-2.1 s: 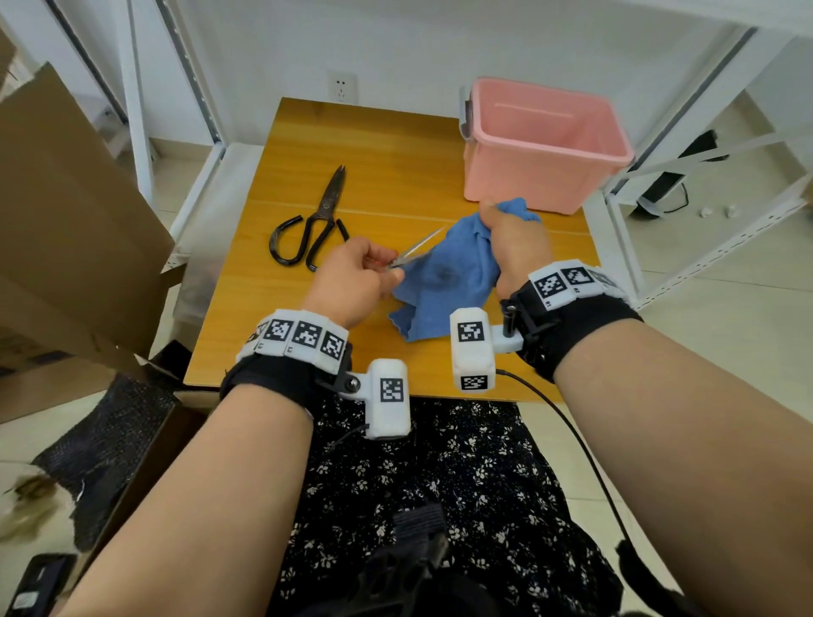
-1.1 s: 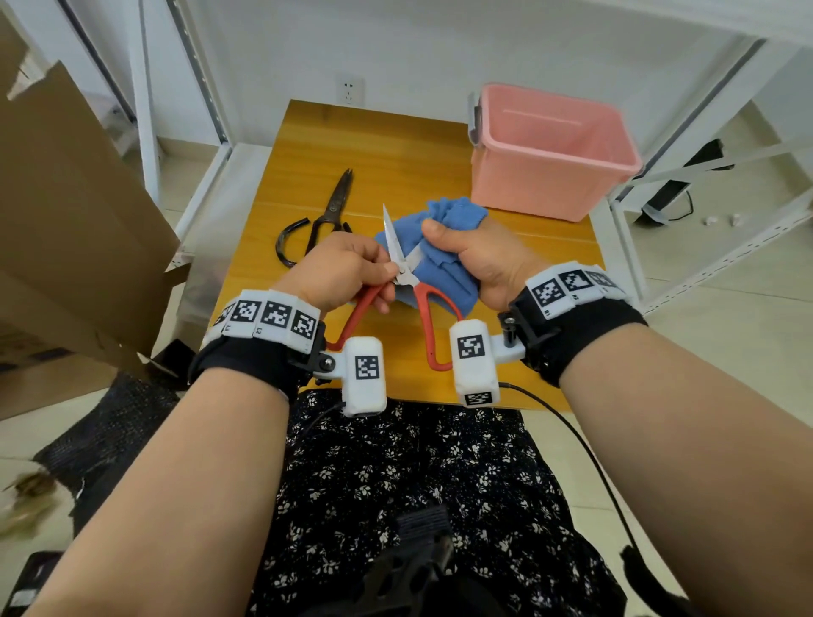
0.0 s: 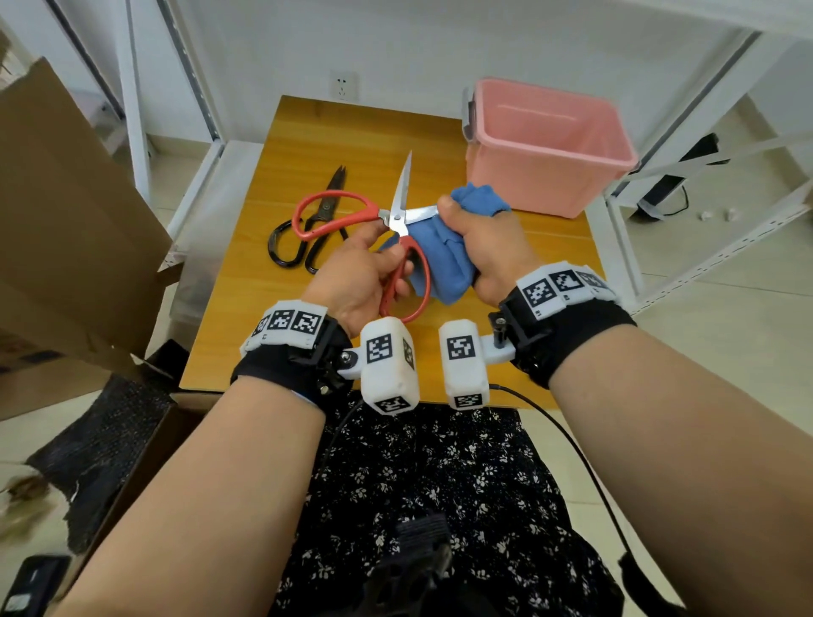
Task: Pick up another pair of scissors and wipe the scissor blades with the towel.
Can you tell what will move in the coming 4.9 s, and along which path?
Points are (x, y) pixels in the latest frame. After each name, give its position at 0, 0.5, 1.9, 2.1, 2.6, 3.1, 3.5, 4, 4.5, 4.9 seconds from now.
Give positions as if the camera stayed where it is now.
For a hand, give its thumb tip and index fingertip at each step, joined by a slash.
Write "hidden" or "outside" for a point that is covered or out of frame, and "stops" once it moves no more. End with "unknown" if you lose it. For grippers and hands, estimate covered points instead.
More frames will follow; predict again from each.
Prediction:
red-handled scissors: (396, 223) (382, 213) (383, 213) (383, 213) (384, 223) (404, 226) (403, 218) (422, 230) (429, 239) (424, 247)
blue towel: (445, 247) (435, 246) (430, 256) (433, 252) (422, 250) (425, 253) (430, 249) (436, 255) (433, 275) (421, 285)
left hand: (402, 249)/(403, 222) (390, 240)/(395, 224) (390, 218)/(399, 223) (390, 220)/(396, 220) (389, 232)/(392, 237) (411, 242)/(411, 243) (408, 230)/(414, 228) (416, 244)/(418, 247) (431, 253)/(420, 243) (438, 252)/(411, 253)
right hand: (436, 200)/(436, 213) (428, 228)/(411, 228) (438, 244)/(446, 234) (416, 230)/(425, 225) (429, 262)/(413, 228) (424, 232)/(422, 221) (425, 232)/(425, 223) (447, 242)/(438, 232) (450, 242)/(438, 235) (441, 245)/(431, 242)

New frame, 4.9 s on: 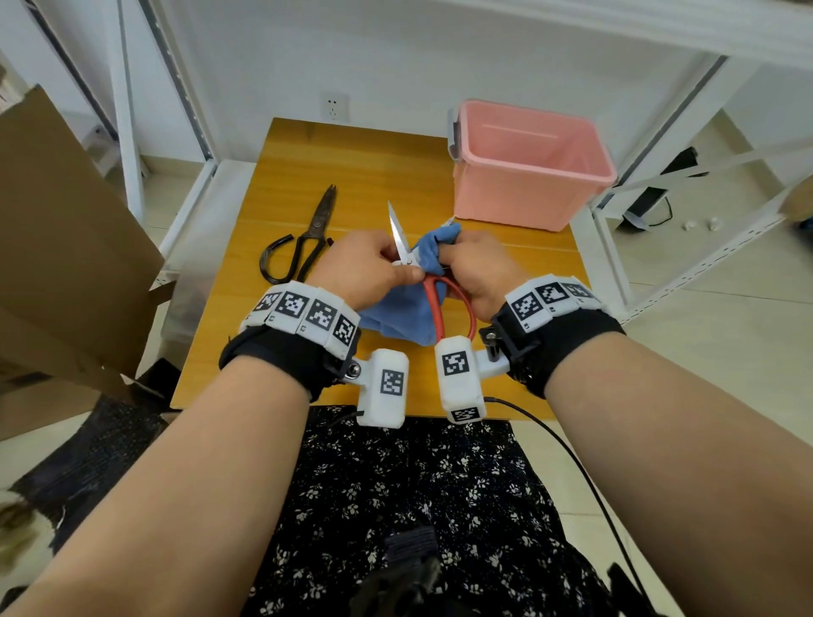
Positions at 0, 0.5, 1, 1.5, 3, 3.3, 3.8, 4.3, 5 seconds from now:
red-handled scissors: (412, 263) (400, 266) (401, 274) (405, 274) (398, 273) (398, 280) (396, 266) (401, 269) (410, 270)
blue towel: (410, 300) (405, 301) (404, 303) (409, 306) (400, 312) (401, 318) (402, 300) (406, 305) (410, 306)
left hand: (425, 268)/(399, 269) (408, 274)/(387, 276) (409, 280)/(390, 274) (414, 284)/(391, 274) (394, 258)/(388, 262) (395, 266)/(386, 266) (398, 252)/(375, 259) (398, 253)/(380, 264) (408, 254)/(390, 263)
right hand: (429, 261)/(419, 258) (415, 274)/(407, 267) (417, 278)/(404, 271) (415, 248)/(410, 272) (405, 253)/(406, 270) (414, 279)/(402, 275) (421, 257)/(410, 253) (413, 243)/(419, 267) (433, 235)/(435, 264)

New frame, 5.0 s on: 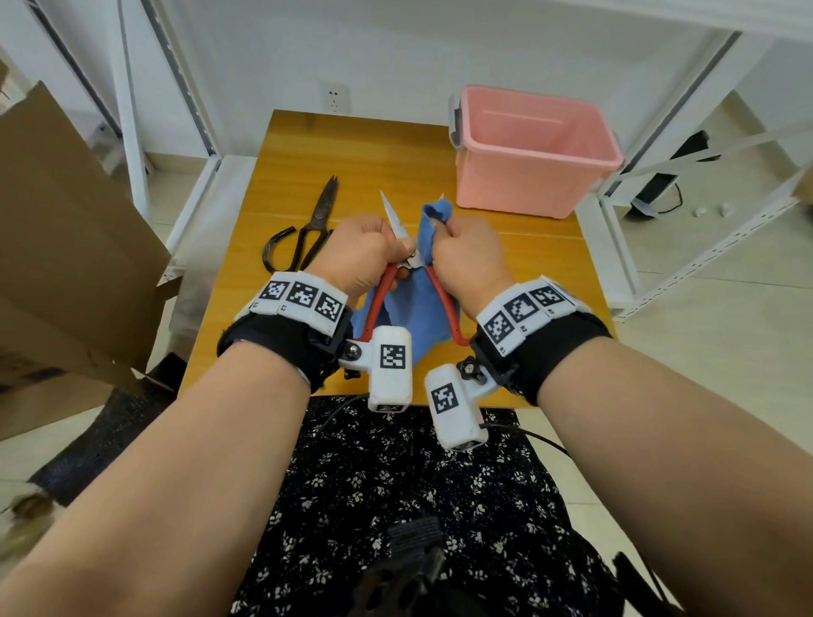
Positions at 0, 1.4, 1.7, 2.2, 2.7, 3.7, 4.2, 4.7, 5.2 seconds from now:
red-handled scissors: (412, 258) (400, 265) (401, 267) (407, 265) (399, 265) (404, 262) (397, 255) stops
left hand: (409, 243)/(391, 251) (393, 249)/(385, 256) (393, 251)/(382, 259) (402, 249)/(385, 258) (397, 249)/(381, 260) (404, 245)/(389, 254) (401, 234)/(382, 249) (400, 232)/(387, 243) (392, 237)/(381, 255)
right hand: (434, 223)/(436, 252) (406, 252)/(416, 257) (407, 256)/(411, 255) (427, 273)/(417, 257) (408, 258)/(409, 258) (415, 247)/(432, 255) (407, 258)/(419, 266) (393, 238)/(403, 258) (428, 247)/(417, 247)

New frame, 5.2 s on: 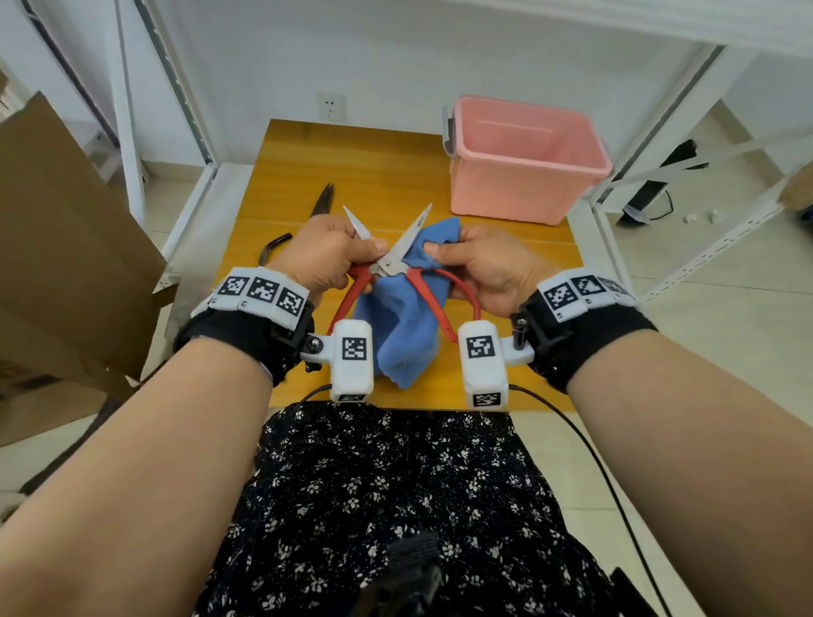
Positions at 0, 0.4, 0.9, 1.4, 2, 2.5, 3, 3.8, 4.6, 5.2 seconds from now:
red-handled scissors: (389, 265) (383, 254) (397, 259) (399, 265) (399, 266) (406, 272) (405, 267) (407, 271) (387, 266) (407, 272)
blue towel: (404, 309) (397, 286) (406, 290) (408, 291) (407, 290) (410, 293) (410, 288) (410, 290) (409, 275) (413, 288)
left hand: (387, 243)/(376, 261) (377, 232)/(367, 244) (394, 255)/(382, 268) (395, 260)/(385, 270) (398, 258)/(388, 262) (404, 268)/(391, 270) (403, 261)/(392, 261) (405, 265)/(388, 267) (384, 261)/(371, 266) (404, 266)/(387, 270)
right hand: (422, 252)/(412, 252) (401, 235)/(393, 234) (391, 232)/(401, 240) (392, 224)/(409, 243) (399, 226)/(411, 243) (398, 230)/(410, 246) (398, 224)/(413, 239) (415, 209)/(420, 246) (414, 224)/(400, 230) (415, 220)/(432, 245)

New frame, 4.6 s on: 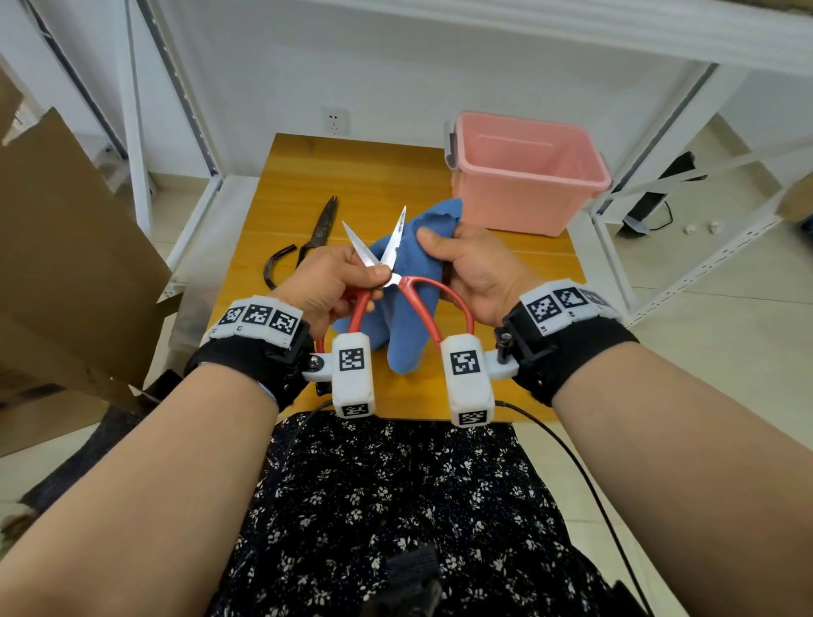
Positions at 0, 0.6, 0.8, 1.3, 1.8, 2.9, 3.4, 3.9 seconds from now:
red-handled scissors: (391, 277) (411, 284) (409, 287) (418, 293) (402, 283) (388, 276) (389, 278) (407, 284)
blue towel: (413, 286) (416, 299) (419, 278) (427, 285) (428, 270) (419, 266) (393, 276) (406, 272)
left hand: (388, 272)/(375, 277) (408, 278)/(391, 282) (407, 282)/(393, 283) (416, 289)/(400, 294) (399, 279)/(384, 282) (388, 269)/(366, 270) (388, 272)/(372, 274) (402, 280)/(396, 286)
right hand: (417, 237)/(403, 242) (418, 232)/(436, 257) (419, 231)/(432, 249) (439, 213)/(449, 252) (448, 208)/(427, 228) (455, 220)/(446, 221) (397, 242)/(392, 246) (406, 237)/(409, 253)

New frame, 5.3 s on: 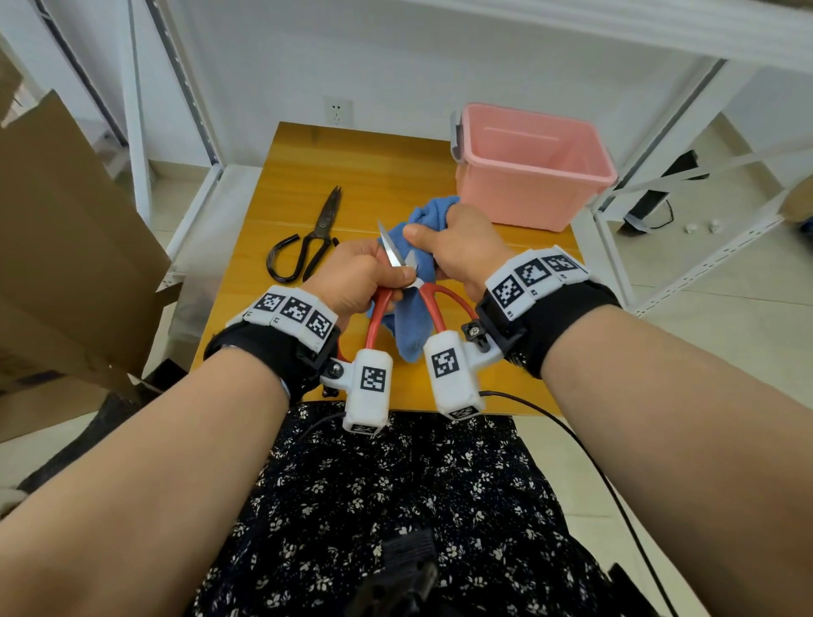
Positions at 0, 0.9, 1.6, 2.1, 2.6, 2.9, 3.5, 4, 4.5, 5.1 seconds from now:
red-handled scissors: (414, 280) (411, 282) (408, 287) (391, 285) (391, 286) (401, 280) (403, 282) (415, 286) (402, 288) (388, 287)
blue towel: (420, 263) (426, 265) (429, 270) (415, 263) (410, 269) (416, 260) (422, 256) (433, 265) (445, 265) (419, 254)
left hand: (408, 276)/(391, 278) (410, 275)/(390, 276) (409, 282)/(396, 278) (389, 281)/(372, 280) (392, 283)/(372, 278) (396, 277)/(379, 278) (399, 278)/(379, 277) (411, 280)/(393, 281) (400, 284)/(382, 280) (385, 282)/(371, 281)
right hand: (404, 226)/(420, 239) (425, 211)/(429, 192) (437, 201)/(441, 195) (432, 195)/(424, 206) (407, 220)/(408, 221) (416, 222)/(420, 208) (420, 221)/(438, 181) (441, 218)/(464, 187) (454, 202)/(463, 170) (419, 212)/(418, 210)

